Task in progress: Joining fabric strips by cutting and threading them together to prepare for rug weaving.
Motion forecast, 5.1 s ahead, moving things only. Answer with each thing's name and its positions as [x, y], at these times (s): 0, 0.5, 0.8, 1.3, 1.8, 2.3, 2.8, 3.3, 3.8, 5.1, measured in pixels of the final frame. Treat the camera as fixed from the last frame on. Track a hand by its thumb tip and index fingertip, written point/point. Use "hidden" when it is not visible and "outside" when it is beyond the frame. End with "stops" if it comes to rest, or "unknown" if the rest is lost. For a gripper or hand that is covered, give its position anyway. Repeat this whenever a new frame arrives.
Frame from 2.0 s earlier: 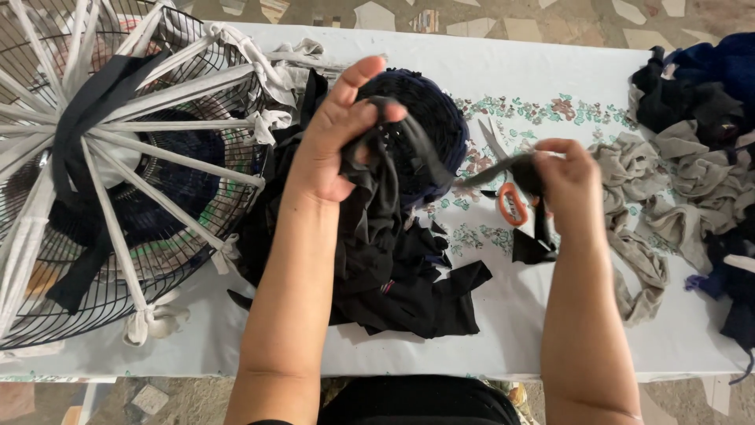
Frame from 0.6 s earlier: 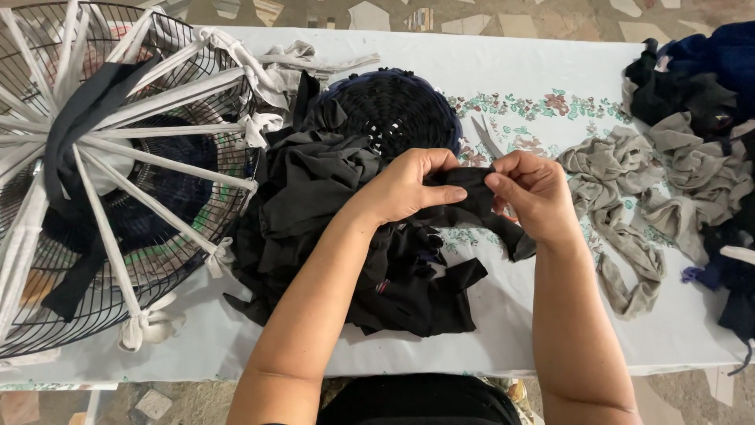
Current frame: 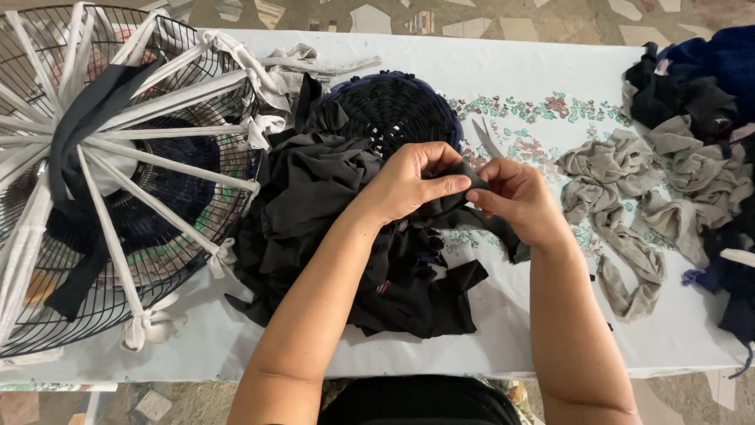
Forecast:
orange-handled scissors: [492, 149] [492, 149] [492, 149] [492, 149] [492, 149] [504, 167] [505, 156] [451, 184] [458, 183] [521, 165]
black fabric strip: [460, 195] [460, 195] [457, 189] [459, 191] [447, 194] [416, 194] [410, 189] [412, 193] [413, 194] [437, 172]
left hand: [467, 185]/[464, 176] [468, 171]/[463, 166] [475, 184]/[468, 162] [469, 165]/[474, 163] [469, 167]/[469, 164] [429, 130]/[430, 138] [414, 122]/[416, 124] [426, 128]/[427, 133] [423, 128]/[424, 133] [436, 137]/[442, 148]
right hand: [473, 194]/[479, 185] [479, 170]/[476, 185] [521, 149]/[479, 176] [485, 173]/[481, 170] [503, 157]/[504, 160] [509, 200]/[537, 196] [498, 191]/[497, 181] [457, 234]/[459, 218] [466, 220]/[473, 227] [462, 150]/[467, 144]

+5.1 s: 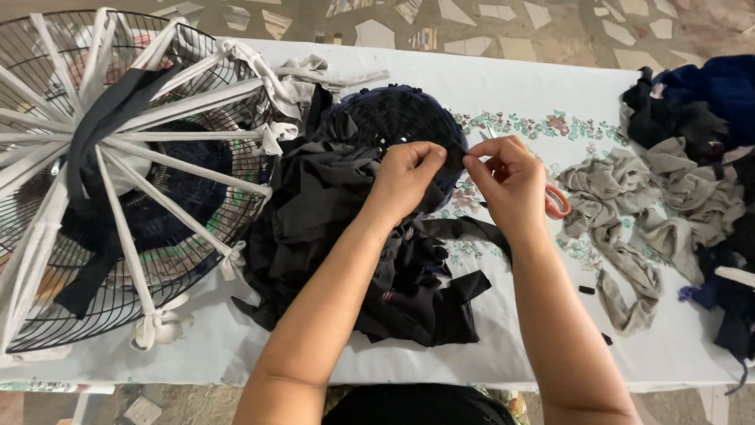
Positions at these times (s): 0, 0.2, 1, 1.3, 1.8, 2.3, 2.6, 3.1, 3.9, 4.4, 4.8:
black fabric strip: [442, 183] [449, 179] [449, 191] [460, 185] [449, 207] [445, 206] [444, 208] [452, 203] [464, 198] [460, 196] [458, 200]
left hand: [442, 149]/[448, 159] [454, 150]/[445, 125] [449, 149]/[441, 152] [452, 153]/[444, 158] [457, 158]/[450, 162] [445, 140]/[443, 133] [442, 137]/[441, 127] [459, 172]/[456, 149] [463, 173]/[458, 167] [451, 157]/[447, 157] [453, 174]/[446, 136]
right hand: [467, 163]/[472, 157] [479, 166]/[481, 163] [478, 177]/[481, 173] [501, 162]/[502, 161] [450, 184]/[451, 166] [459, 175]/[452, 178] [447, 181]/[436, 190] [466, 178]/[461, 175] [485, 165]/[471, 175] [488, 161]/[482, 178] [481, 163]/[473, 174]

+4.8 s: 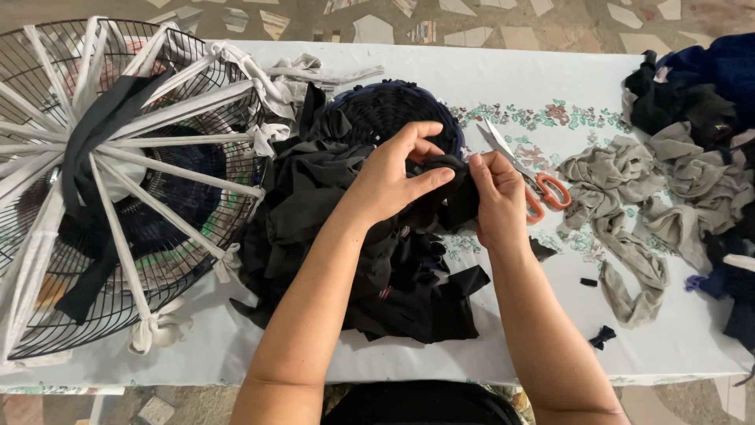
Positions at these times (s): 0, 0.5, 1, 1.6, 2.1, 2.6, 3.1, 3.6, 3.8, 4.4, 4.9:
black fabric strip: [454, 195] [446, 193] [448, 193] [442, 193] [443, 190] [457, 185] [425, 163] [457, 189] [431, 141] [407, 152] [469, 178]
left hand: [447, 169]/[440, 130] [438, 154]/[434, 159] [442, 176]/[434, 144] [428, 146]/[426, 164] [433, 147]/[426, 167] [457, 186]/[438, 181] [323, 107]/[299, 118] [453, 193]/[437, 185] [333, 109]/[320, 98] [272, 95]/[249, 93] [464, 179]/[444, 168]
right hand: [477, 156]/[470, 169] [461, 162]/[457, 180] [468, 158]/[464, 181] [462, 162]/[453, 179] [463, 160]/[462, 179] [466, 162]/[465, 172] [474, 199]/[472, 202] [467, 180]/[464, 176] [495, 172]/[493, 165] [553, 142]/[557, 150] [497, 165]/[494, 150]

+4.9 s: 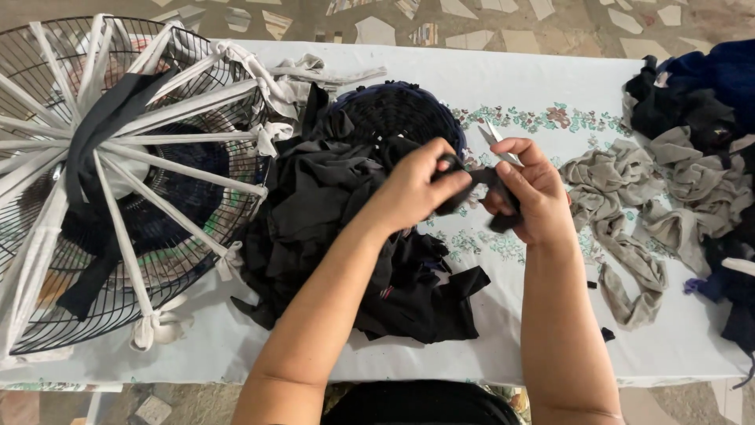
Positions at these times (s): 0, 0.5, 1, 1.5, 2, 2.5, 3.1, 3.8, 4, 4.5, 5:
black fabric strip: [474, 179] [398, 154] [430, 154] [432, 181] [437, 158] [447, 221] [451, 227] [455, 224] [455, 224] [454, 228] [446, 211]
left hand: [469, 180]/[449, 169] [399, 121]/[379, 132] [375, 107]/[356, 124] [447, 163]/[431, 164] [395, 131]/[374, 135] [431, 149]/[434, 154] [448, 166]/[448, 158] [458, 169]/[453, 161] [454, 171]/[449, 165] [449, 178]/[444, 176] [449, 159]/[442, 162]
right hand: [503, 167]/[499, 151] [494, 162]/[494, 168] [482, 175]/[474, 182] [429, 200]/[448, 147] [483, 184]/[476, 187] [483, 169]/[486, 161] [466, 172]/[462, 163] [469, 172]/[466, 168] [467, 173]/[464, 169] [458, 173]/[459, 174] [459, 186]/[458, 183]

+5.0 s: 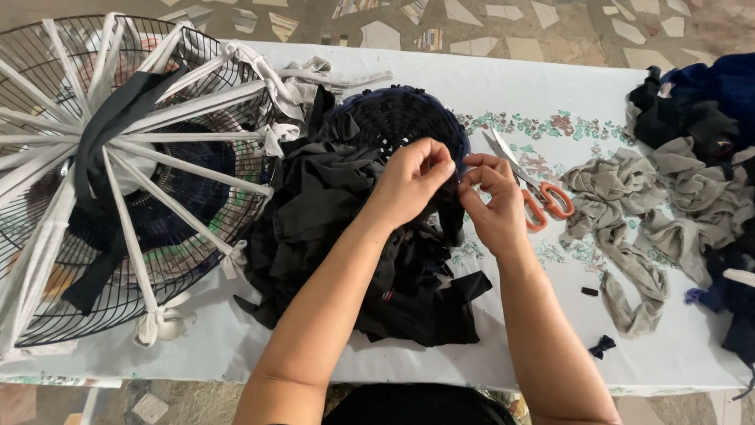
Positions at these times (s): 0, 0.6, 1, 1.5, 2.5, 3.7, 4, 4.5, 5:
black fabric strip: [451, 215] [457, 210] [484, 196] [510, 190] [482, 221] [547, 159] [521, 155] [479, 198] [454, 177]
left hand: [454, 164]/[447, 167] [470, 171]/[460, 163] [467, 208]/[455, 203] [416, 195]/[405, 189] [448, 154]/[446, 172] [447, 166]/[433, 174] [447, 157]/[436, 169] [471, 175]/[463, 178] [433, 153]/[419, 146]
right hand: [464, 190]/[462, 188] [472, 179]/[471, 177] [533, 160]/[523, 157] [688, 163]/[654, 166] [482, 193]/[475, 185] [656, 157]/[611, 176] [584, 145]/[583, 155] [491, 169]/[484, 182] [483, 185]/[478, 185]

